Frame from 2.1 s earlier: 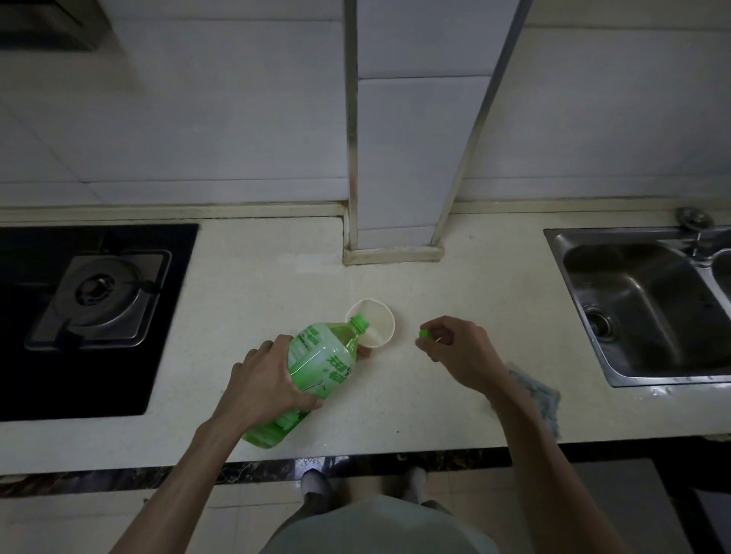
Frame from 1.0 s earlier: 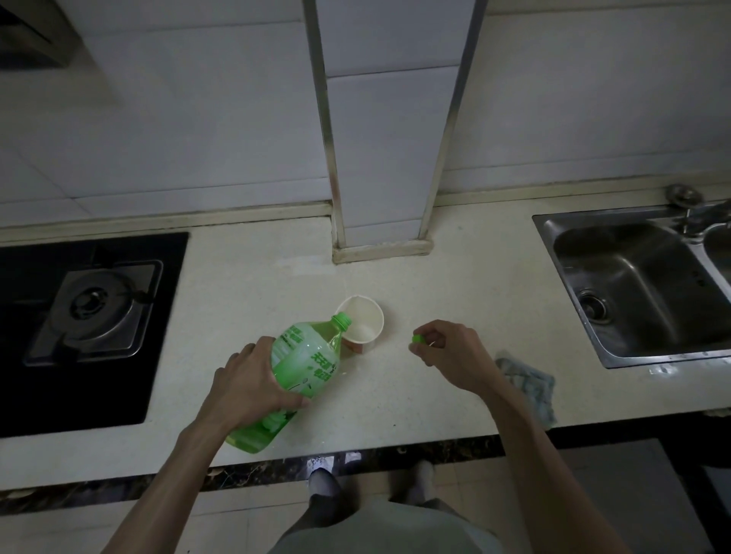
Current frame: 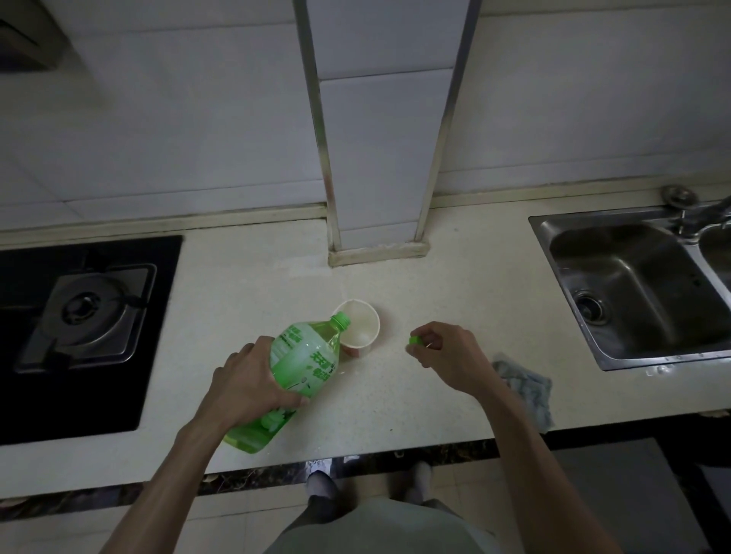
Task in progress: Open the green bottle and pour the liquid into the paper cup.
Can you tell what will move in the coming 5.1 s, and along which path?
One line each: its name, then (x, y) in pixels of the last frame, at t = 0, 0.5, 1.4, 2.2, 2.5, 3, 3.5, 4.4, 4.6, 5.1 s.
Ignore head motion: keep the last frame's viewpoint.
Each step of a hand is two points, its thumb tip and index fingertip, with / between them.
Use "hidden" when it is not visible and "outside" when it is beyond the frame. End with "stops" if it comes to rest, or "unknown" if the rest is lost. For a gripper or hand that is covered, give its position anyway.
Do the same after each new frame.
green plastic bottle: (287, 379) (285, 384) (279, 382) (280, 375) (280, 372) (281, 368) (279, 369) (280, 366) (280, 366) (278, 359)
green bottle cap: (415, 340) (407, 338) (402, 340) (403, 337) (403, 336) (403, 337) (402, 337) (401, 340) (401, 340) (396, 329)
left hand: (309, 401)/(280, 354) (306, 404)/(277, 356) (300, 403)/(269, 354) (299, 395)/(270, 346) (299, 393)/(271, 342) (301, 391)/(272, 341) (299, 391)/(271, 340) (298, 389)/(270, 337) (298, 390)/(269, 337) (298, 381)/(268, 331)
right hand: (409, 345)/(412, 337) (401, 344)/(405, 336) (396, 344)/(400, 334) (398, 341)/(401, 331) (397, 340)/(401, 331) (398, 342)/(402, 332) (397, 343)/(401, 332) (395, 345)/(399, 334) (396, 345)/(400, 334) (391, 336)/(393, 320)

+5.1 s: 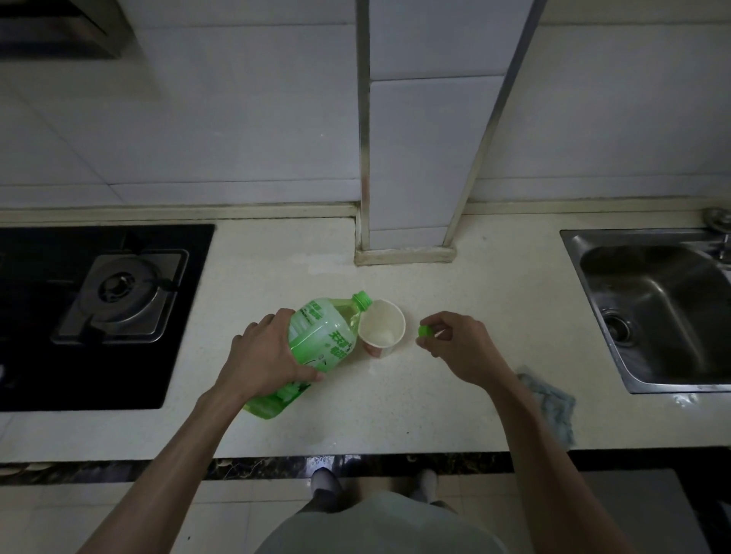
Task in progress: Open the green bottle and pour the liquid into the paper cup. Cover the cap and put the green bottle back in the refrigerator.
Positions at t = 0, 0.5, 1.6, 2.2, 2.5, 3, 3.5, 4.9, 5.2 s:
green plastic bottle: (306, 351) (315, 336) (255, 349) (220, 361) (210, 357) (189, 366) (191, 341) (248, 303) (278, 302)
green bottle cap: (424, 331) (367, 278) (296, 272) (265, 293) (277, 287) (256, 274) (232, 260) (288, 222) (309, 222)
left hand: (325, 375)/(298, 323) (329, 375)/(301, 308) (250, 391)/(265, 323) (218, 401)/(233, 333) (212, 395)/(224, 327) (171, 416)/(208, 338) (180, 390)/(206, 311) (260, 344)/(234, 266) (292, 347)/(256, 272)
right hand: (419, 338)/(421, 323) (365, 288)/(363, 268) (280, 224)/(323, 287) (242, 277)/(280, 287) (260, 244)/(301, 286) (183, 269)/(245, 285) (182, 257)/(261, 271) (256, 209)/(314, 240) (303, 213)/(337, 244)

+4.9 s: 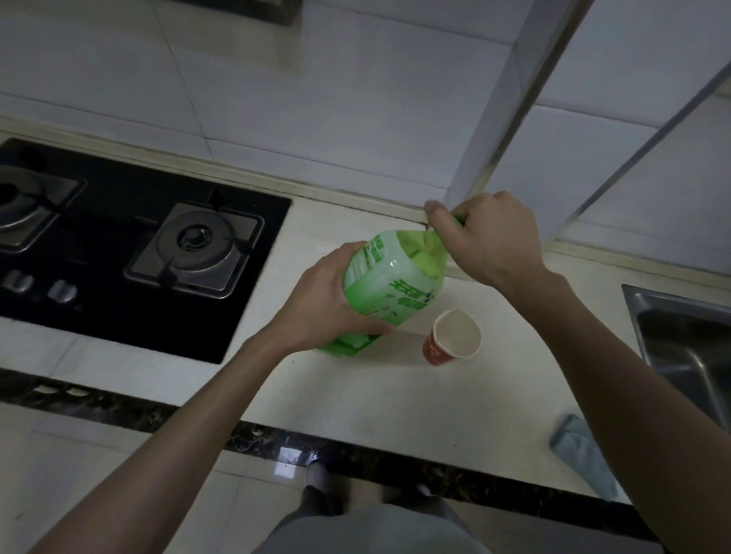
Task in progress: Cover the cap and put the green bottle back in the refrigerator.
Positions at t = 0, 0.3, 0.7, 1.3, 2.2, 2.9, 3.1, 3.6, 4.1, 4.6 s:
green plastic bottle: (386, 286) (409, 292) (445, 294) (357, 392) outside hidden hidden hidden hidden hidden
green bottle cap: (455, 219) (468, 224) (484, 230) (328, 281) hidden hidden hidden hidden hidden hidden
left hand: (392, 327)/(378, 247) (416, 337)/(392, 258) (465, 337)/(415, 277) (416, 409)/(307, 385) outside unknown
right hand: (430, 200)/(472, 242) (464, 214)/(492, 251) (522, 230)/(496, 266) (427, 354)/(405, 346) outside outside unknown

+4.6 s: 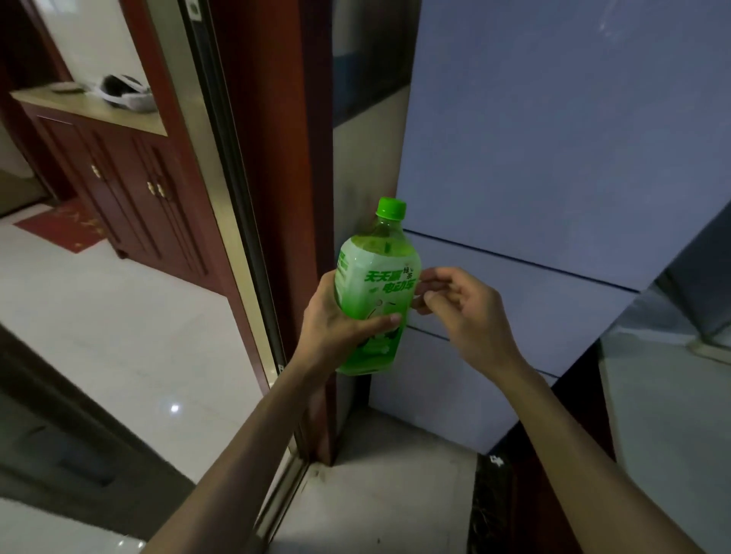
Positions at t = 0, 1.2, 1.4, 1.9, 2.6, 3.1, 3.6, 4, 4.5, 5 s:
green plastic bottle: (376, 295) (376, 201) (379, 202) (379, 217) (370, 268) (415, 323) (532, 382) (596, 430) (549, 331) (513, 213)
green bottle cap: (391, 209) (373, 134) (374, 136) (370, 145) (376, 181) (437, 236) (627, 292) outside (643, 243) (553, 124)
upper refrigerator door: (565, 131) (510, 103) (515, 109) (519, 124) (575, 151) (599, 203) outside outside outside outside
left hand: (400, 320)/(356, 278) (397, 218)/(361, 208) (403, 218)/(364, 212) (402, 233)/(370, 226) (393, 298)/(352, 271) (436, 366)/(402, 309) (548, 429)/(501, 347) (590, 462)/(558, 387) (552, 365)/(524, 314) (523, 248)/(509, 219)
right hand: (428, 294)/(420, 280) (399, 170)/(409, 171) (396, 176)/(407, 168) (389, 189)/(393, 177) (416, 266)/(421, 264) (483, 334)/(491, 351) (612, 429)/(616, 442) (676, 452)/(662, 449) (584, 342)/(596, 323) (565, 213)/(558, 216)

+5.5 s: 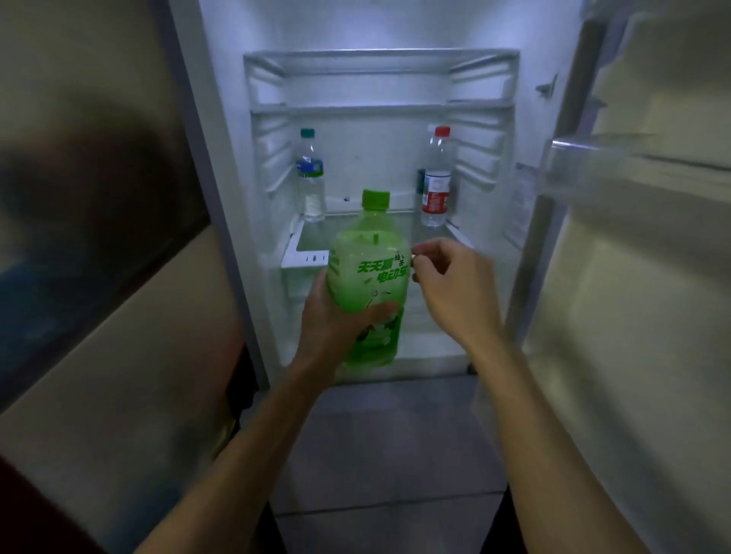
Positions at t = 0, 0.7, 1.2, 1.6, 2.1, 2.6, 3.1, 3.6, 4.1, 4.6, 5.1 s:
green plastic bottle: (369, 286) (377, 186) (382, 189) (381, 190) (384, 195) (384, 195) (384, 195) (384, 195) (384, 195) (384, 195) hidden
green bottle cap: (376, 200) (382, 124) (382, 138) (381, 138) (384, 142) (384, 142) (384, 142) (384, 142) (384, 142) (384, 142) hidden
upper refrigerator door: (640, 274) (640, 274) (640, 274) (640, 274) (640, 274) (640, 274) (640, 274) (640, 274) (640, 274) (672, 364) (477, 332)
left hand: (394, 310)/(354, 275) (396, 207)/(377, 189) (397, 204)/(376, 191) (393, 209)/(371, 189) (359, 249)/(357, 250) (377, 362)/(367, 349) (381, 526)/(368, 482) outside unknown
right hand: (420, 255)/(409, 250) (408, 174)/(407, 162) (406, 179)/(404, 175) (407, 181)/(404, 173) (404, 252)/(409, 265) (401, 338)/(410, 352) (447, 509)/(467, 538) outside unknown

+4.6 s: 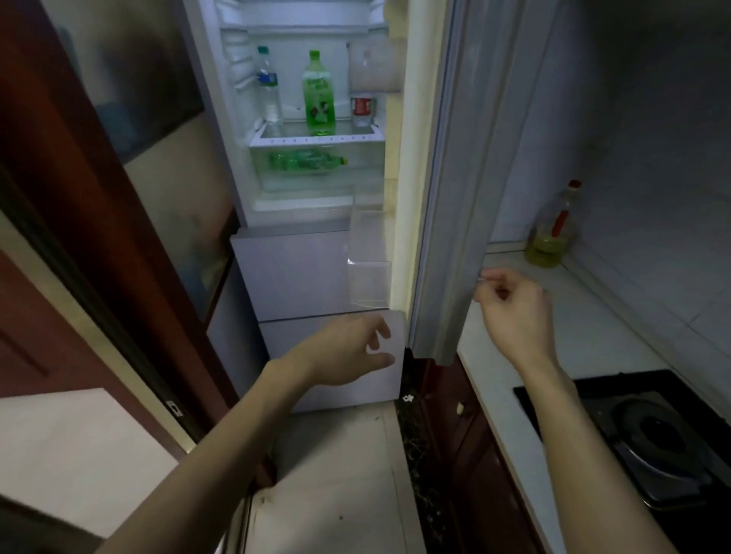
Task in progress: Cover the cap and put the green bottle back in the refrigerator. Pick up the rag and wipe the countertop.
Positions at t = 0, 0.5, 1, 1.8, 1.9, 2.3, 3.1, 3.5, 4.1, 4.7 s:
upper refrigerator door: (451, 171) (355, 157) (344, 134) (321, 128) (320, 132) (325, 124) (338, 159) (338, 159) hidden hidden
left hand: (394, 353)/(390, 332) (318, 308)/(308, 289) (247, 273)/(230, 247) (242, 226)/(221, 208) (244, 223)/(225, 203) (260, 206)/(257, 190) (377, 238)/(378, 236) (451, 282)/(456, 279) (712, 542)/(695, 515) outside
right hand: (485, 287)/(478, 275) (341, 229)/(330, 219) (256, 197)/(251, 176) (282, 186)/(262, 168) (282, 187)/(263, 169) (294, 181)/(279, 172) (424, 259)/(428, 264) (498, 314)/(499, 321) outside unknown

